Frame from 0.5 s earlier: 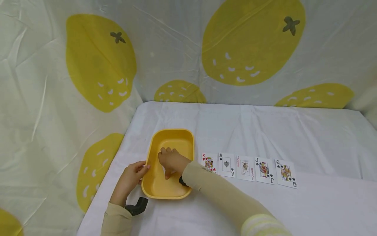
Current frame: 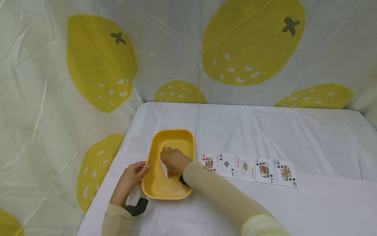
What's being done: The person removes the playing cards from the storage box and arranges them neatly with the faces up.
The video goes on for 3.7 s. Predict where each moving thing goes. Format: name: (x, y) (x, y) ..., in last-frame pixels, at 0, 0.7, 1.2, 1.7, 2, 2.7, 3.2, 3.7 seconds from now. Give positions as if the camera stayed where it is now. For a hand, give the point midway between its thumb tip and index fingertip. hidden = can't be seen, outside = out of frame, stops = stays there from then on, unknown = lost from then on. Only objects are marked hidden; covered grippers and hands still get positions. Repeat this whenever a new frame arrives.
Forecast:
red-suited playing card: (167, 167) (171, 165) (175, 168) (175, 168) (175, 168) (179, 155) (216, 143) (265, 152)
right hand: (170, 169) (170, 168) (170, 167) (170, 168) (170, 167) (174, 152) (211, 143) (260, 152)

